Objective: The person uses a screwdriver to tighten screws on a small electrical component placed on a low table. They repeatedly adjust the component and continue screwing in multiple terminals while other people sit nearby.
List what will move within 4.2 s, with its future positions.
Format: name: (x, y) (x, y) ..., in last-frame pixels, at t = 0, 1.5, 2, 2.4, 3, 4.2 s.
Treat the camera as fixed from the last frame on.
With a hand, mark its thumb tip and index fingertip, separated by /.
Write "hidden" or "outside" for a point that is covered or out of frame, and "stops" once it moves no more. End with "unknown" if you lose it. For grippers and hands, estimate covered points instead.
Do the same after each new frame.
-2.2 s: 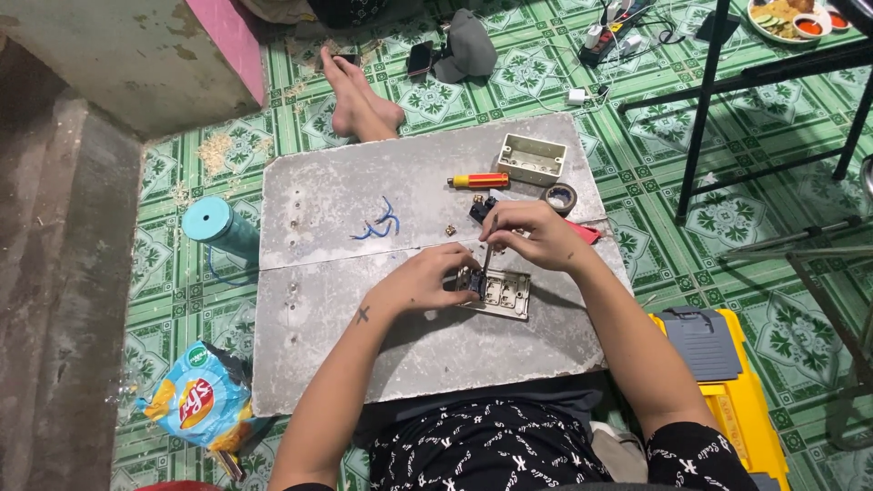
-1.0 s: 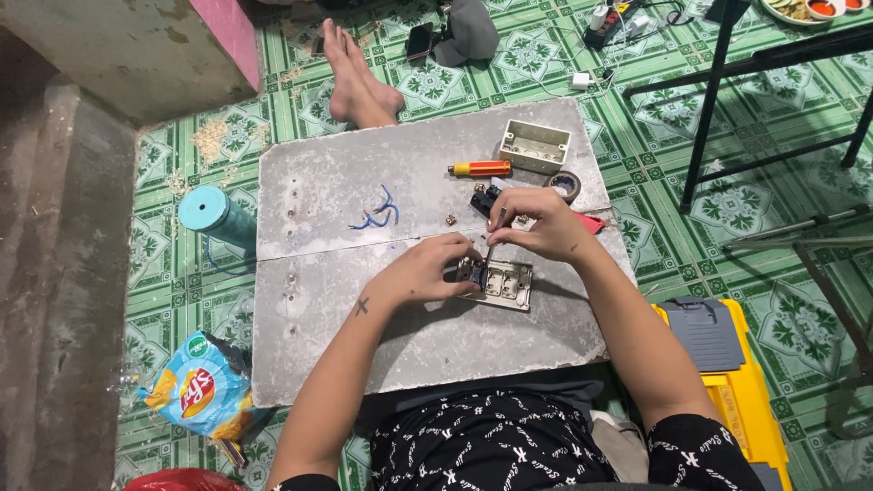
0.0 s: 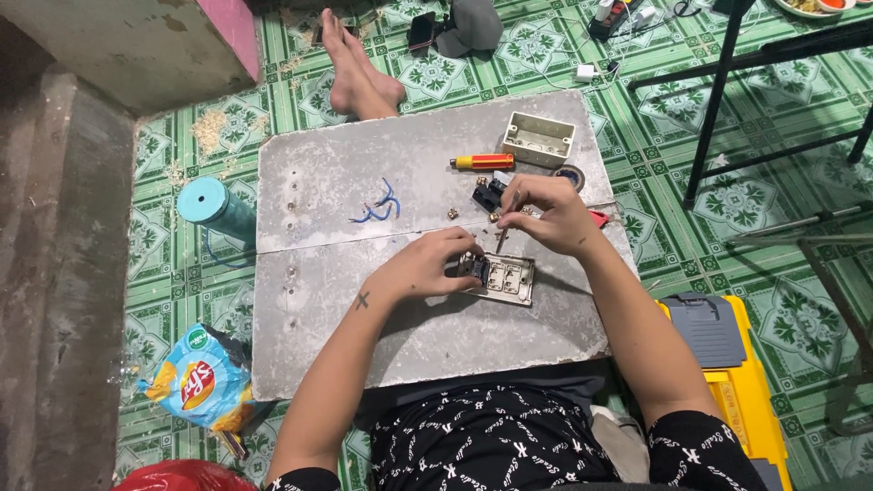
right hand: (496, 221)/(511, 220) (490, 214)/(498, 225) (509, 203)/(488, 207) (495, 215)/(488, 221) (499, 212)/(491, 224) (493, 223)/(496, 228)

